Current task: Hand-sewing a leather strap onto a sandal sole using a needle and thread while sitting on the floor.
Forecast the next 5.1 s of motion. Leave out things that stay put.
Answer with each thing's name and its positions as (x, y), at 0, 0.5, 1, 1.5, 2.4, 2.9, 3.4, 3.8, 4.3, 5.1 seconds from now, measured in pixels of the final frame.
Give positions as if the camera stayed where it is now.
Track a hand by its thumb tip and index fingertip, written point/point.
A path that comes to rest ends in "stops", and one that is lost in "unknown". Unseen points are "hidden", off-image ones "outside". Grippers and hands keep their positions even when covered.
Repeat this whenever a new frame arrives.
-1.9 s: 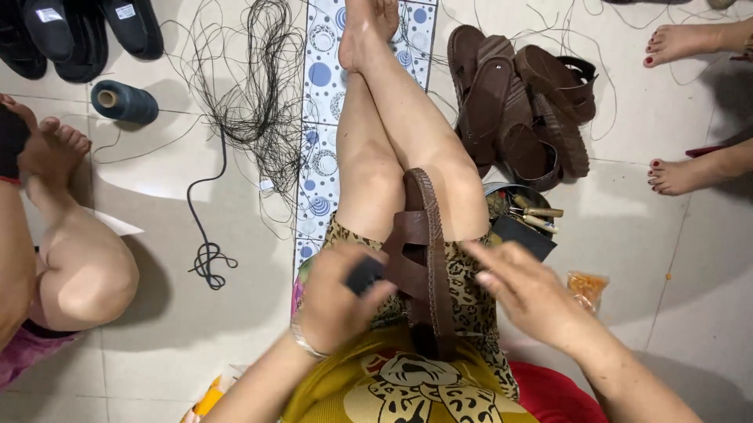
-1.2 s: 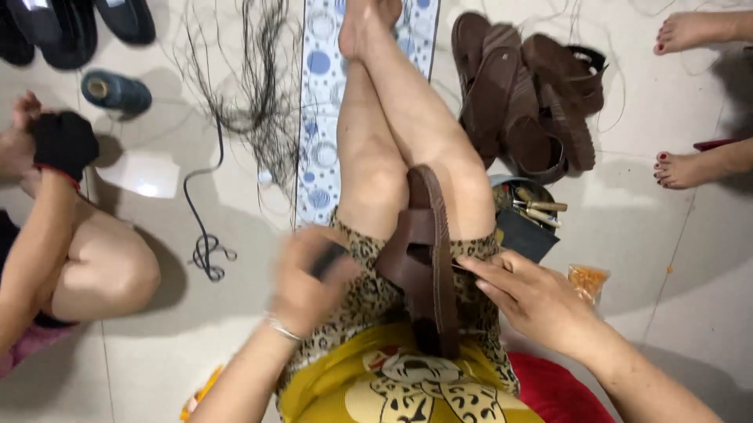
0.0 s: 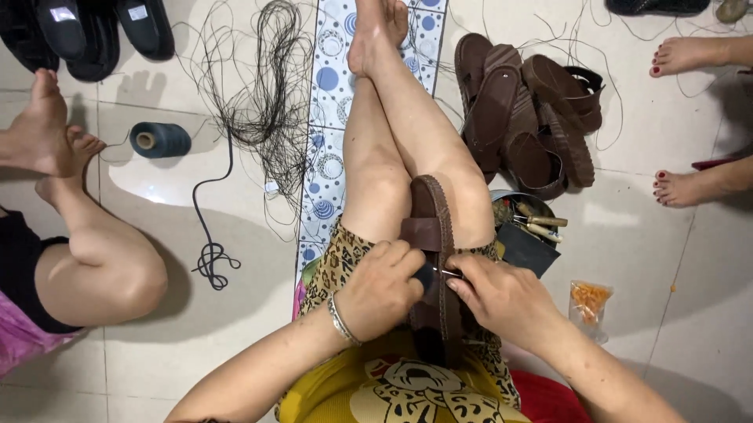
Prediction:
brown leather sandal: (433, 264) (432, 266) (436, 267) (432, 264) (438, 274) (426, 282) (424, 277) (415, 266) (422, 268) (422, 268)
sewing awl needle: (454, 274) (451, 277) (461, 276) (454, 270) (494, 290) (454, 270) (453, 277) (441, 294) (594, 234) (484, 258)
thin dark sewing thread: (428, 270) (433, 268) (441, 271) (426, 270) (472, 287) (445, 264) (438, 271) (413, 265) (469, 254) (342, 235)
left hand: (422, 282)/(411, 290) (417, 284)/(429, 265) (428, 277)/(435, 241) (425, 279)/(419, 237) (420, 279)/(427, 225) (419, 286)/(418, 270) (403, 279)/(413, 264) (395, 264)/(403, 236) (333, 242)/(336, 234) (277, 162)/(298, 186)
right hand: (452, 279)/(451, 263) (455, 282)/(459, 257) (479, 293)/(461, 270) (475, 286)/(454, 259) (518, 307)/(488, 271) (453, 276)/(445, 280) (453, 279)/(444, 287) (453, 299)/(433, 297) (589, 236)/(587, 234) (484, 249)/(470, 283)

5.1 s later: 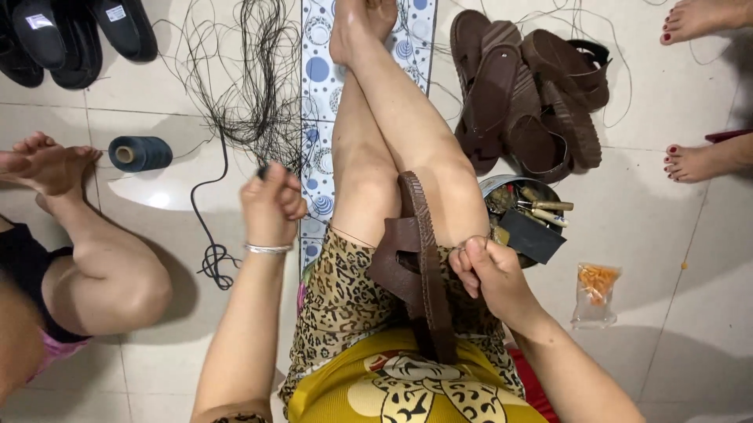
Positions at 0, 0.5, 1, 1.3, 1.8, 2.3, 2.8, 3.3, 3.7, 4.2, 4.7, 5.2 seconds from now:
sewing awl needle: (480, 247) (475, 257) (447, 262) (435, 257) (443, 264) (434, 257) (467, 259) (427, 274) (613, 197) (481, 232) (480, 252) (441, 255)
thin dark sewing thread: (339, 230) (324, 247) (415, 269) (419, 263) (418, 258) (417, 254) (448, 259) (415, 267) (471, 234) (357, 224) (328, 245) (355, 250)
left hand: (273, 162)/(294, 185) (215, 228)/(220, 234) (415, 314)/(423, 286) (423, 294)/(425, 278) (426, 285)/(418, 287) (403, 260)/(398, 262) (393, 257)/(375, 263) (401, 264)/(414, 245) (342, 262)/(355, 271) (274, 155)/(295, 177) (233, 231)/(240, 245) (422, 288)/(404, 208)
right hand: (479, 238)/(468, 273) (485, 274)/(464, 241) (477, 279)/(448, 255) (447, 261)/(452, 252) (455, 272)/(454, 256) (444, 258)/(441, 232) (481, 260)/(471, 263) (442, 268)/(437, 254) (593, 199)/(601, 182) (478, 231)/(464, 271) (481, 266)/(465, 232) (475, 275)/(447, 248)

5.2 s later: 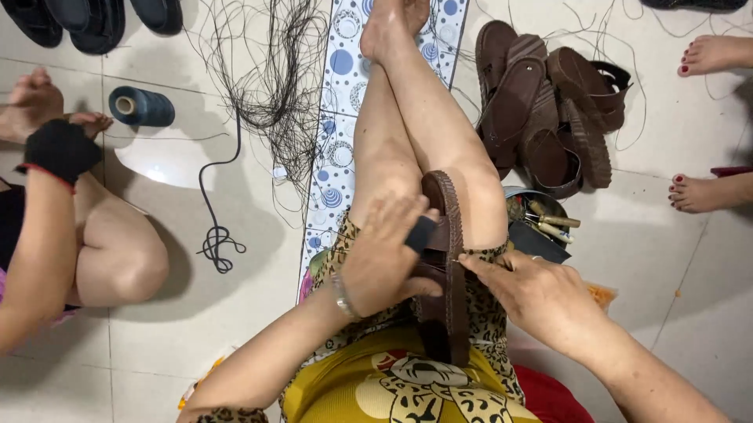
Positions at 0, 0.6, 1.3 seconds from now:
thin dark sewing thread: (370, 248) (405, 258) hidden
left hand: (441, 295)/(430, 211) (363, 265)/(347, 261) (436, 277)/(436, 272)
right hand: (497, 287)/(470, 256) (481, 272)/(478, 254) (475, 273)/(480, 262)

